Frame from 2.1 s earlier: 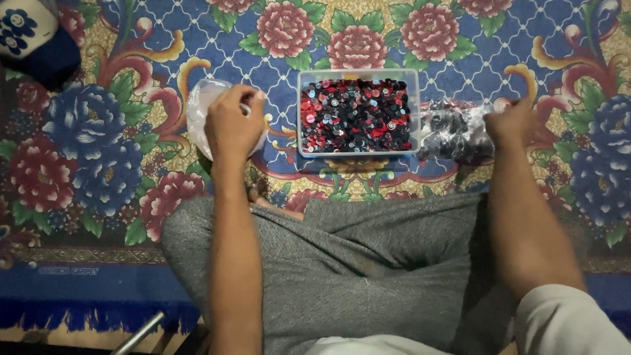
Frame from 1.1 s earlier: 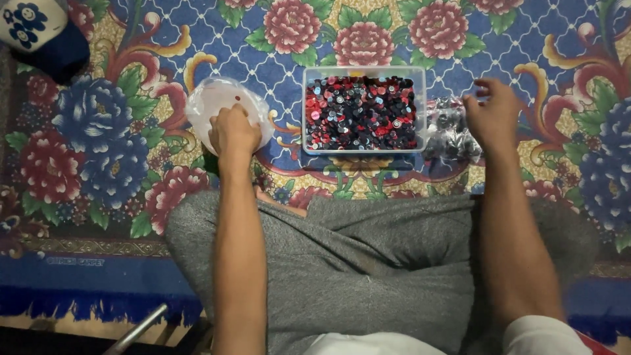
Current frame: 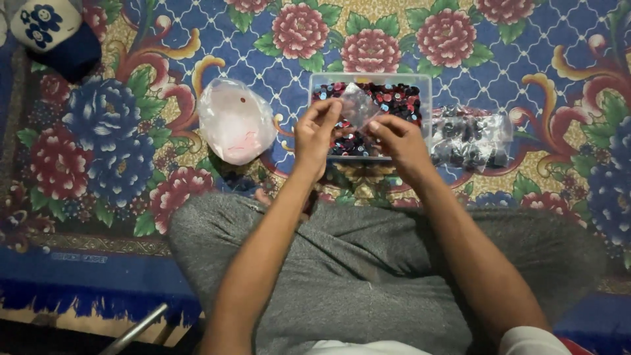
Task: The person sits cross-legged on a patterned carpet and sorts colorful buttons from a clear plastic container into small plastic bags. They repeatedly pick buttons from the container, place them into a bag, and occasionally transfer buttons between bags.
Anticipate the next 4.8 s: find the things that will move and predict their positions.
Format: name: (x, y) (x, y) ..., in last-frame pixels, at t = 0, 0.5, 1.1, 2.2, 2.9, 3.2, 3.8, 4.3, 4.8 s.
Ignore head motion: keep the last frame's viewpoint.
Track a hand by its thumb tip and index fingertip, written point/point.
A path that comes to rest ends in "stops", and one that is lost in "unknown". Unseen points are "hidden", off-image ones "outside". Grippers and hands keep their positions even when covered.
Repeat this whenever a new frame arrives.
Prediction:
small clear plastic bag: (356, 106) (366, 134) (365, 144) (373, 153) (360, 134) stops
left hand: (336, 103)/(339, 101) (371, 133)/(368, 126) (359, 147)/(355, 146) (371, 160)/(384, 136) (366, 143)/(368, 115) (368, 149)/(371, 121) stops
right hand: (370, 126)/(369, 124) (366, 144)/(366, 138) (367, 145)/(372, 138) (373, 154)/(369, 148) (415, 122)/(419, 119) (418, 135)/(417, 130) (417, 137)/(422, 136) (399, 140)/(399, 134) (392, 135)/(392, 126)

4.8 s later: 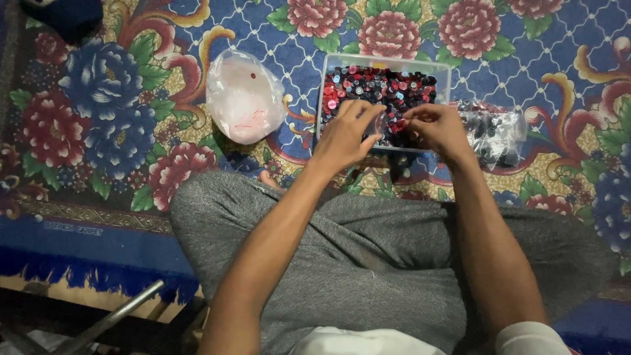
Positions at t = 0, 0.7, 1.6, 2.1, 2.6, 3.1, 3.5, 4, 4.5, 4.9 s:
right hand: (406, 125)/(406, 116) (415, 108)/(414, 100) (403, 125)/(404, 119) (399, 124)/(395, 117) (389, 130)/(386, 117) (420, 112)/(416, 105) (425, 129)/(429, 132) (418, 129)/(421, 126) (388, 132)/(383, 126) (382, 134)/(376, 129)

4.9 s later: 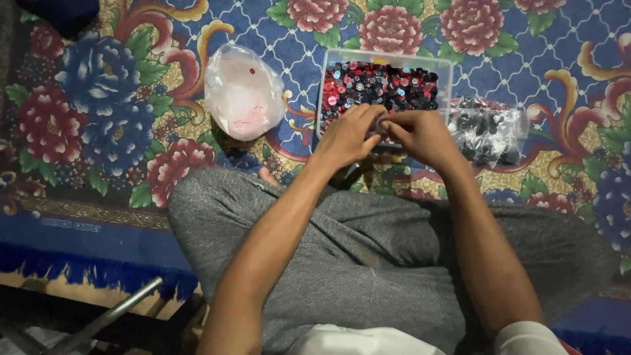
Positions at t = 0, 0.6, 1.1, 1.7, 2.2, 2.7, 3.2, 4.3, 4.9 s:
right hand: (383, 130)/(377, 125) (412, 124)/(415, 119) (410, 124)/(412, 120) (386, 131)/(386, 128) (420, 102)/(419, 99) (419, 116)/(421, 103) (419, 116)/(424, 112) (379, 129)/(374, 123) (412, 107)/(405, 81)

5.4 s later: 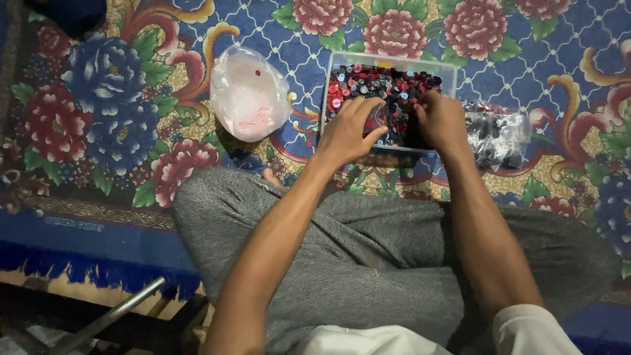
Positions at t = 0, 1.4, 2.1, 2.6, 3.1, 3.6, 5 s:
right hand: (414, 109)/(418, 105) (390, 112)/(388, 93) (387, 111)/(388, 102) (395, 113)/(399, 109) (404, 109)/(411, 102) (403, 112)/(398, 103) (388, 124)/(387, 109)

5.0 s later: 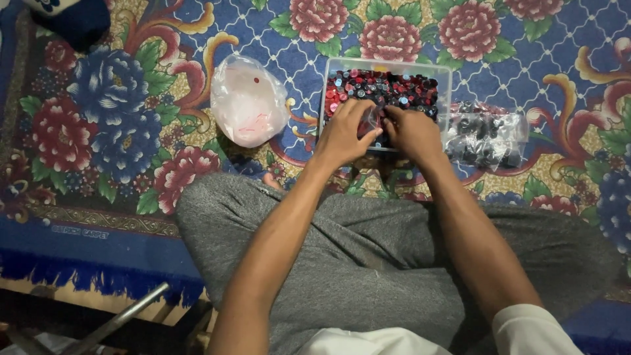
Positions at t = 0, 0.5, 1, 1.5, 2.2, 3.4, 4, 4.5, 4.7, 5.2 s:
right hand: (385, 126)/(384, 111) (385, 126)/(385, 113) (387, 122)/(386, 115) (378, 129)/(375, 121) (386, 114)/(382, 101) (391, 115)/(387, 107) (382, 114)/(379, 110) (387, 118)/(378, 99) (386, 123)/(386, 110) (387, 125)/(392, 114)

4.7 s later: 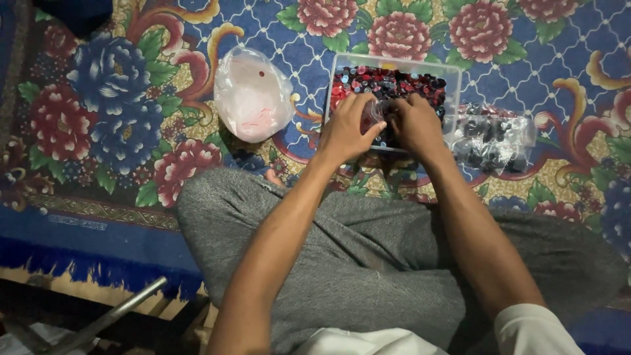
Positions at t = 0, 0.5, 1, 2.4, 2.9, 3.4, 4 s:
small clear plastic bag: (373, 113) (374, 115) (376, 116) (507, 116) (513, 130) (522, 130) (522, 130)
left hand: (382, 130)/(376, 100) (382, 130)/(378, 101) (379, 132)/(379, 103) (379, 112)/(379, 98) (282, 90)/(281, 97) (270, 108)/(270, 88) (265, 109)/(262, 96)
right hand: (392, 122)/(393, 109) (393, 125)/(399, 113) (393, 121)/(397, 103) (522, 108)/(521, 110) (510, 127)/(514, 137) (518, 97)/(513, 100) (434, 121)/(433, 114)

